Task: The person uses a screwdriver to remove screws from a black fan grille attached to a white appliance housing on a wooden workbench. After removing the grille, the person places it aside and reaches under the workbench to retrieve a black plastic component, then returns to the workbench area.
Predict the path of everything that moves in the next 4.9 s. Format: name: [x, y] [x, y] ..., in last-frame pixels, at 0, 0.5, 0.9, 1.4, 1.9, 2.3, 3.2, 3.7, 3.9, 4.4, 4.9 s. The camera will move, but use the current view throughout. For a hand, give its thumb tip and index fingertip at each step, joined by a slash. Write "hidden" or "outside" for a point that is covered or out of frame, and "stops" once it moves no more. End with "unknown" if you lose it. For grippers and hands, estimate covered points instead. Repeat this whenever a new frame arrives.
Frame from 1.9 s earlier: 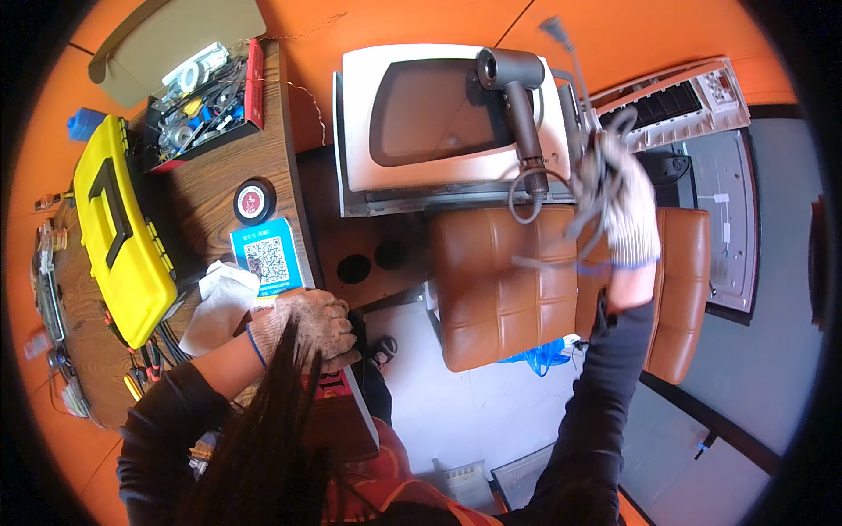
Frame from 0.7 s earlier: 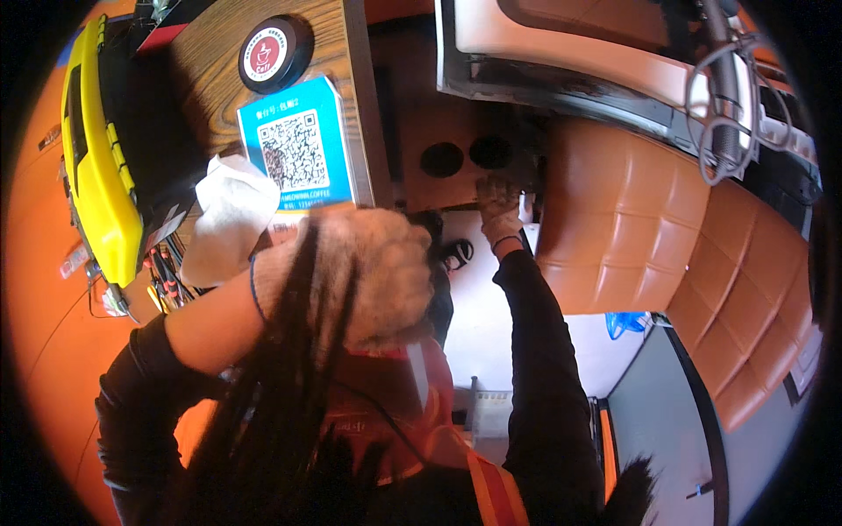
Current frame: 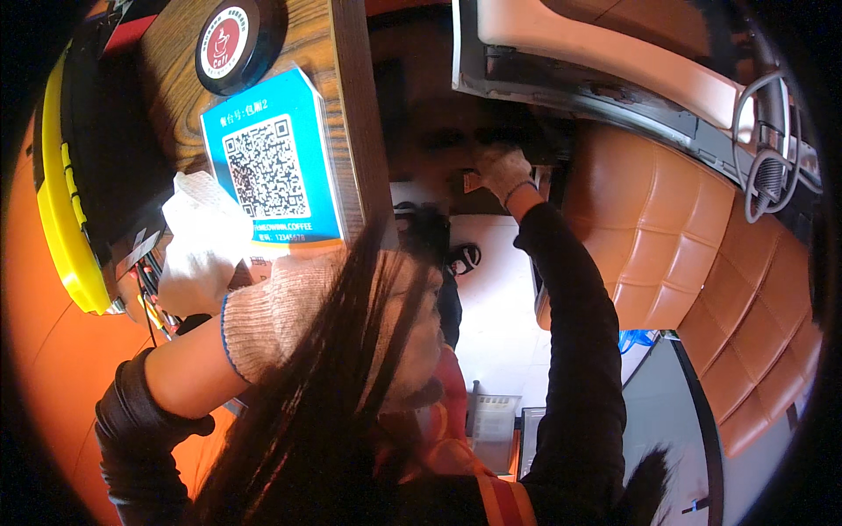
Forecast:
brown panel with two round holes: [463, 134] [452, 110] [455, 114] [459, 117] [491, 153] [491, 153] [490, 158] [488, 133] [485, 122] [483, 127] [474, 125]
black plastic component: [426, 234] [426, 234] [426, 234] [426, 234] [428, 271] [428, 282] [439, 270] stops
left hand: [315, 257]/[358, 269] [386, 369]/[404, 334] [384, 355]/[406, 322] [399, 350]/[411, 320] [384, 320]/[401, 286] [385, 313]/[399, 280] [365, 307]/[369, 283] [385, 318]/[398, 266] [390, 326]/[397, 273] [398, 338]/[414, 308] [377, 290]/[404, 284]
right hand: [485, 171]/[477, 154] [491, 109]/[492, 109] [489, 116]/[493, 99] [493, 100]/[505, 77] [410, 301]/[423, 274] [430, 273]/[433, 270] [453, 205]/[464, 192] [448, 151]/[450, 148] [437, 124]/[440, 129] [456, 154]/[467, 149] [449, 148]/[462, 140]

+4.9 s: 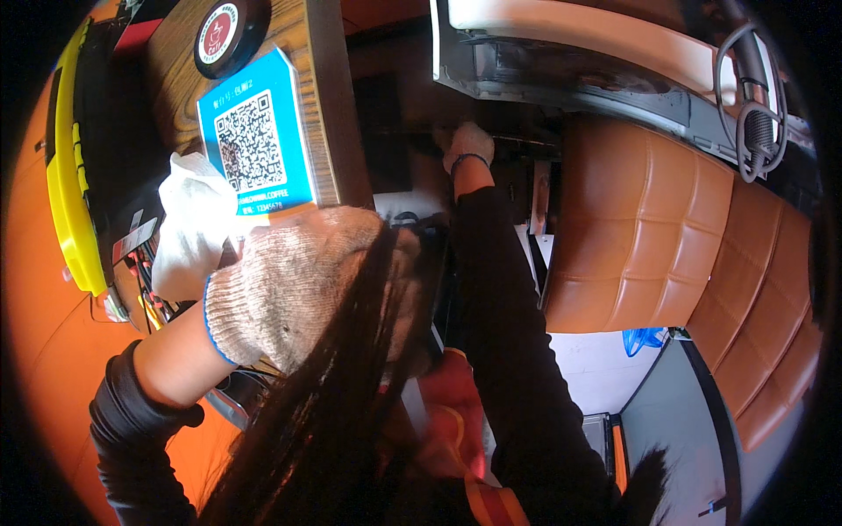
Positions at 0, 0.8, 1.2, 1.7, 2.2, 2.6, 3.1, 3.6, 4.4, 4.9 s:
brown panel with two round holes: [460, 118] [439, 107] [452, 115] [452, 115] [452, 115] [452, 115] hidden hidden hidden hidden
black plastic component: [429, 270] [429, 270] [429, 270] [443, 308] [452, 334] [472, 368] [522, 300] [539, 233] [516, 268] [520, 231]
left hand: [356, 265]/[386, 265] [361, 347]/[381, 317] [362, 344]/[383, 313] [401, 306]/[403, 280] [433, 293]/[404, 254] [445, 283]/[407, 243] [438, 280]/[403, 249] [444, 291]/[405, 262] stops
right hand: [444, 152]/[458, 145] [434, 111]/[449, 100] [417, 176]/[430, 140] [417, 298]/[419, 284] [438, 347]/[460, 325] [495, 332]/[480, 315] [571, 212]/[537, 183] [569, 162]/[547, 114] [518, 154]/[525, 114] [535, 126]/[550, 89]

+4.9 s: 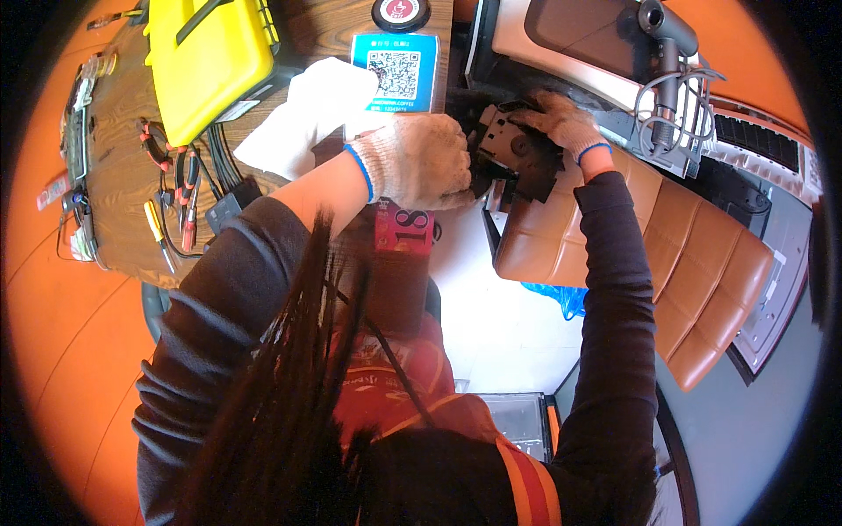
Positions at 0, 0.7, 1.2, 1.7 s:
black plastic component: [516, 155] [503, 190] [504, 195] [517, 190]
right hand: [516, 117]/[529, 96] [507, 164]/[513, 136] [516, 216]/[560, 174] [491, 208]/[545, 186]

